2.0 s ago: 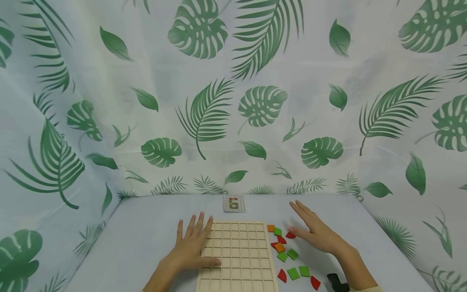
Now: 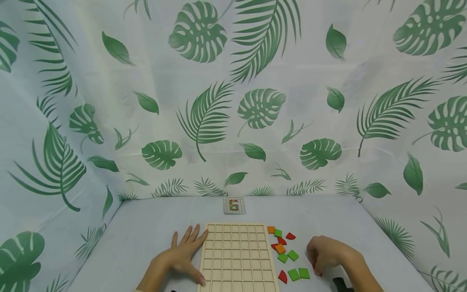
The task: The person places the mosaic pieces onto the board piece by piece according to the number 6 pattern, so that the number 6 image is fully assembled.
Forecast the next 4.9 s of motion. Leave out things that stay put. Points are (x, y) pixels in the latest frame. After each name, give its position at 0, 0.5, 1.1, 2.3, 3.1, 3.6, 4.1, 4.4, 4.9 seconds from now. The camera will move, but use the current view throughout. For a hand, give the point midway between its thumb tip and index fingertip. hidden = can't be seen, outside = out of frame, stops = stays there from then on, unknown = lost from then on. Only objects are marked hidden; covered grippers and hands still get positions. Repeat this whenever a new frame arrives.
red quarter-circle mosaic piece: (318, 272) (310, 255) (282, 223) (233, 213) (228, 226) (227, 237) stops
right hand: (319, 266) (316, 256) (288, 225) (240, 212) (236, 224) (234, 232) (233, 234) (233, 235) (235, 229)

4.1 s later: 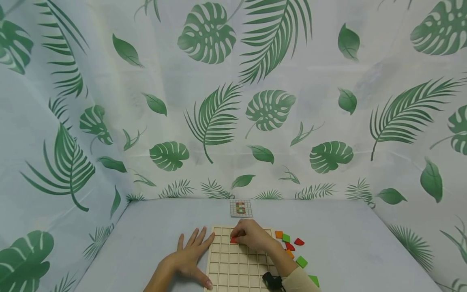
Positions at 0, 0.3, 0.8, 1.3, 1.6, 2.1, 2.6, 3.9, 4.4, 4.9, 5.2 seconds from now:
orange square mosaic piece: (290, 255) (290, 255) (290, 255) (290, 255) (290, 255) (290, 255) (290, 255) (286, 252) (279, 232) (273, 221) (270, 221)
right hand: (240, 238) (240, 239) (241, 232) (256, 221) (267, 218) (281, 234) (291, 249) (292, 252) (284, 235) (278, 222) (276, 223)

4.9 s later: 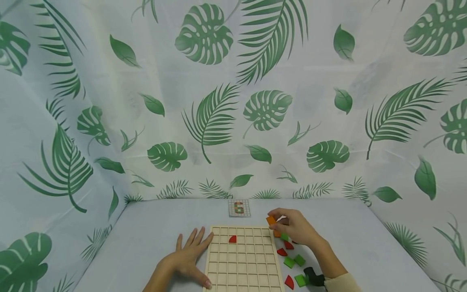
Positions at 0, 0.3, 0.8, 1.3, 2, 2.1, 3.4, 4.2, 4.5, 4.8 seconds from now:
orange square mosaic piece: (271, 220) (268, 220) (259, 224) (250, 221) (242, 231) (241, 232) (241, 238) stops
right hand: (276, 221) (274, 222) (264, 225) (256, 222) (249, 232) (248, 232) (249, 238) (249, 239) (251, 233) (256, 227)

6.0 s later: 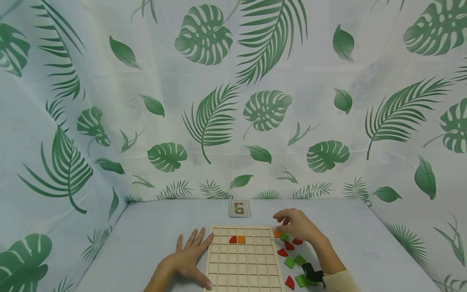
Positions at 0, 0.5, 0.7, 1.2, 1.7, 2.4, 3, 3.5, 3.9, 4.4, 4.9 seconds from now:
red quarter-circle mosaic piece: (297, 241) (297, 241) (297, 241) (297, 241) (296, 240) (296, 238) (294, 223) (283, 217) (274, 215) (262, 221) (255, 225)
right hand: (281, 223) (287, 228) (292, 228) (297, 232) (302, 239) (303, 238) (298, 225) (288, 219) (279, 214) (269, 220) (262, 223)

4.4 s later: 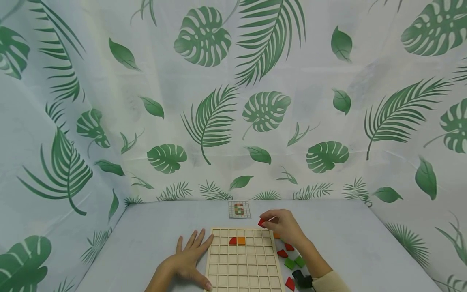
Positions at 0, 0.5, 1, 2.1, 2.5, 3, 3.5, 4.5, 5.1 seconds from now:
red quarter-circle mosaic piece: (262, 222) (255, 226) (251, 231) (243, 231) (248, 235) (250, 240) stops
right hand: (269, 221) (262, 224) (257, 228) (250, 229) (255, 232) (256, 236) (254, 242) (259, 233) (271, 223)

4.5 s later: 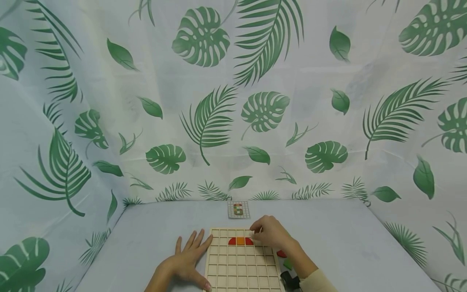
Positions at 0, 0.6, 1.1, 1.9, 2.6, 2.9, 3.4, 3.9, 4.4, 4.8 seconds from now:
green square mosaic piece: hidden hidden hidden (311, 280) (309, 275) (311, 267) (307, 255) (290, 227) (266, 218) (253, 221)
right hand: (258, 233) (270, 223) (277, 224) (312, 270) (317, 273) (318, 264) (316, 254) (292, 227) (271, 217) (258, 219)

